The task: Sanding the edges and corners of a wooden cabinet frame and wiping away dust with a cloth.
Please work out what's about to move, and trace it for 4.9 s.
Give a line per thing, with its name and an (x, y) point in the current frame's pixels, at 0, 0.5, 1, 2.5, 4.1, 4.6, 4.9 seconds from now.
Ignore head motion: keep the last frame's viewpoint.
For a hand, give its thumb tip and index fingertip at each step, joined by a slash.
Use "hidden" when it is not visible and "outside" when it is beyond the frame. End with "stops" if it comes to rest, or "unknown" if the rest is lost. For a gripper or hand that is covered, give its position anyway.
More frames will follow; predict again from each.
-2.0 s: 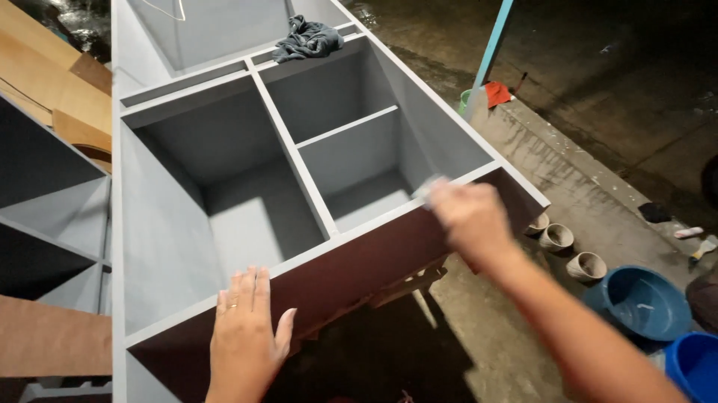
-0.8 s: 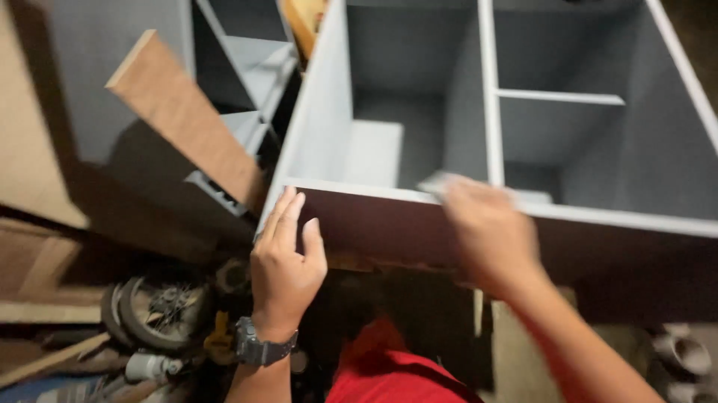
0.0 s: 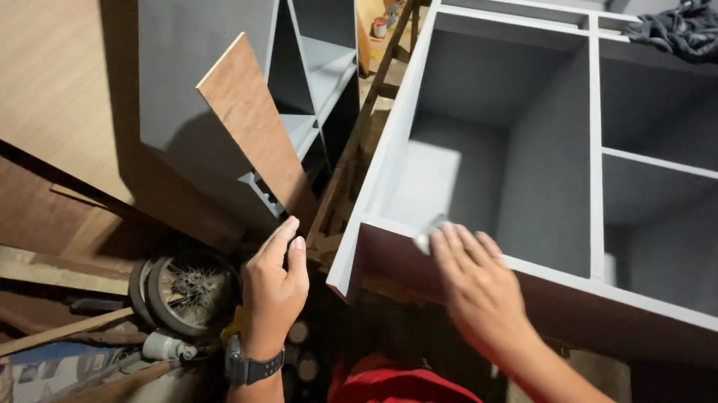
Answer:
gray sandpaper piece: (431, 234) (353, 215) (348, 206) (337, 227) (501, 204) (494, 199) (490, 197)
dark gray cloth: (676, 29) (676, 29) (676, 29) (676, 29) (676, 29) (648, 26) outside
left hand: (299, 241)/(300, 221) (303, 256)/(305, 239) (323, 304)/(318, 281) (311, 323)/(305, 292) (473, 213)/(485, 209) unknown
right hand: (452, 273)/(428, 236) (374, 250)/(354, 214) (365, 231)/(351, 198) (343, 260)/(334, 226) (638, 108)/(627, 104) (654, 32)/(662, 23) outside

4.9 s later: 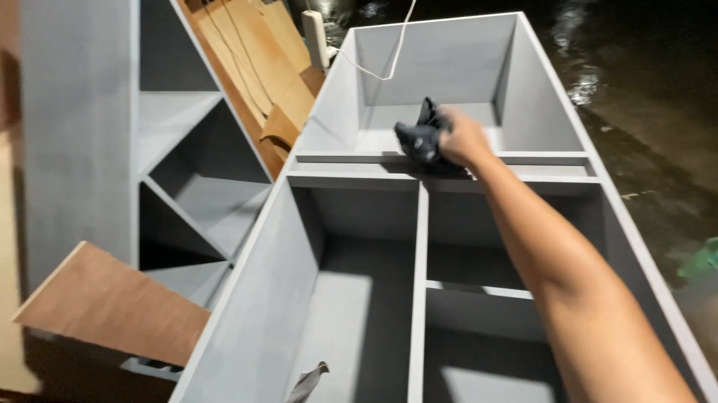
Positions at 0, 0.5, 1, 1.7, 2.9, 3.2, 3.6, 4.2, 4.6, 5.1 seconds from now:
dark gray cloth: (424, 137) (416, 164) (404, 310) outside outside outside outside outside outside outside
right hand: (440, 129)/(438, 111) (424, 183)/(423, 188) (412, 312)/(420, 309) outside outside outside outside outside outside outside

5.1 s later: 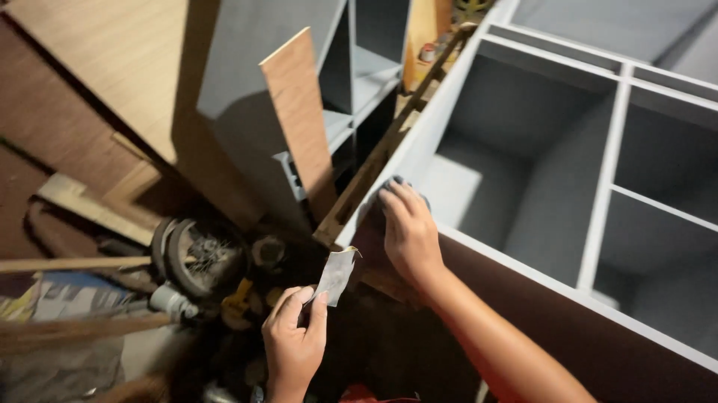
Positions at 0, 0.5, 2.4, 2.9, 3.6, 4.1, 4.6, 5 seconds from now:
gray sandpaper piece: (337, 275) (280, 284) hidden hidden (264, 229) (225, 250) (182, 278) (323, 262)
dark gray cloth: (398, 193) (356, 196) (490, 16) (467, 36) (411, 136) (295, 226) (294, 208) (433, 241)
left hand: (321, 296)/(317, 293) (264, 309)/(262, 311) unknown
right hand: (390, 207)/(383, 193) (338, 264)/(318, 241) (490, 9)/outside (466, 41)/(462, 32) (406, 129)/(402, 121) (296, 234)/(293, 224) (292, 214)/(292, 203) (430, 251)/(431, 240)

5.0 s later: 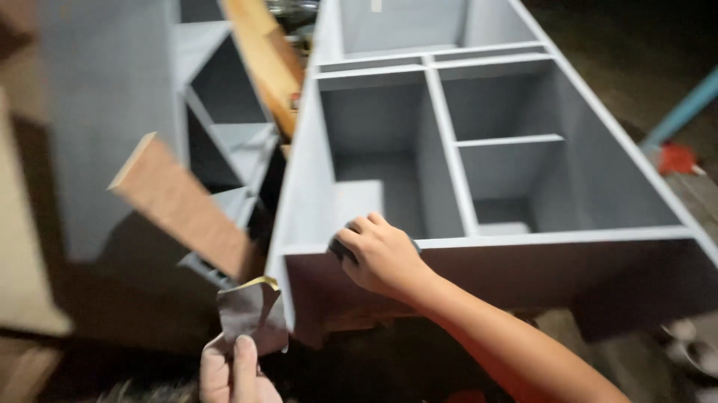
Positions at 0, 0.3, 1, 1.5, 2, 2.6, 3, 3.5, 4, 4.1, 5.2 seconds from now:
gray sandpaper piece: (252, 317) (384, 253) (581, 227) (608, 216) (604, 176) (587, 173) (584, 164) (590, 122) (601, 94) (594, 86) (475, 100)
dark gray cloth: (346, 245) (499, 229) outside outside outside (650, 165) (593, 102) (558, 48) (544, 13) outside outside
left hand: (245, 342)/(255, 331) (376, 270)/(373, 262) (558, 233)/(561, 227) (584, 221)/(592, 217) (599, 187)/(589, 187) (587, 184)/(580, 186) (583, 175)/(576, 174) (595, 132)/(596, 134) (606, 101)/(610, 100) (600, 92)/(598, 89) (498, 106)/(489, 108)
right hand: (347, 255)/(343, 246) (501, 253)/(496, 230) outside outside outside (655, 186)/(649, 166) (597, 116)/(591, 101) (559, 59)/(555, 46) (553, 16)/(547, 2) (546, 0)/outside outside

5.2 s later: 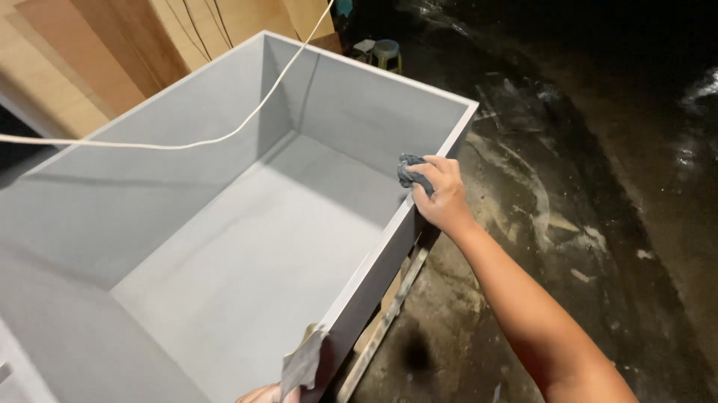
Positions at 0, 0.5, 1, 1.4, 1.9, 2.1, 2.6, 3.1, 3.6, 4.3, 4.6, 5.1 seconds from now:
gray sandpaper piece: (303, 359) (278, 370) (234, 387) outside outside outside outside outside outside outside outside outside
dark gray cloth: (415, 175) (456, 115) (458, 118) (389, 227) outside outside outside outside outside outside outside outside
right hand: (419, 185)/(409, 172) (459, 113)/(458, 99) (461, 116)/(459, 106) (382, 258)/(375, 236) outside outside outside outside outside outside outside outside

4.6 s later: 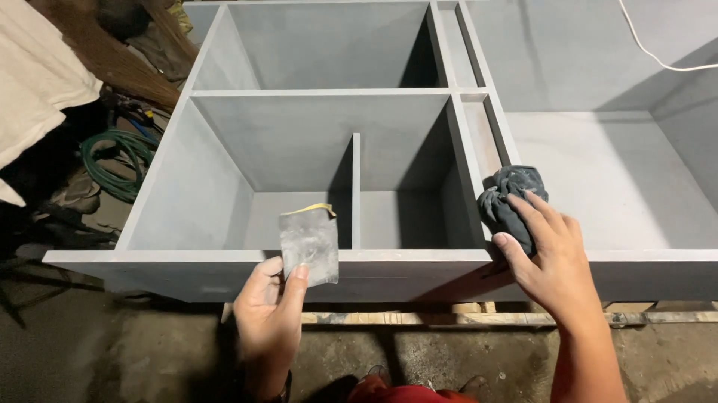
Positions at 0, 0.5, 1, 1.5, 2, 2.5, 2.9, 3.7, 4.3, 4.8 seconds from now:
gray sandpaper piece: (309, 245) (332, 202) (364, 183) (310, 189) (305, 180) (342, 191) (345, 171) (346, 153) (347, 167) (340, 163)
dark gray cloth: (512, 206) (518, 207) (528, 220) stops
left hand: (302, 268)/(300, 260) (316, 216)/(320, 215) (338, 206)/(350, 191) (282, 181)/(297, 179) (310, 172)/(296, 163) (342, 180)/(338, 181) (349, 164)/(348, 160) (344, 145)/(349, 137) (344, 161)/(343, 158) (337, 159)/(337, 157)
right hand: (501, 240)/(508, 199) (524, 232)/(529, 206) (466, 234)/(462, 214) (399, 210)/(396, 194) (370, 211)/(371, 199) (369, 206)/(372, 197) (374, 197)/(373, 194) (391, 258)/(403, 251) (385, 256)/(395, 248) (379, 235)/(386, 223)

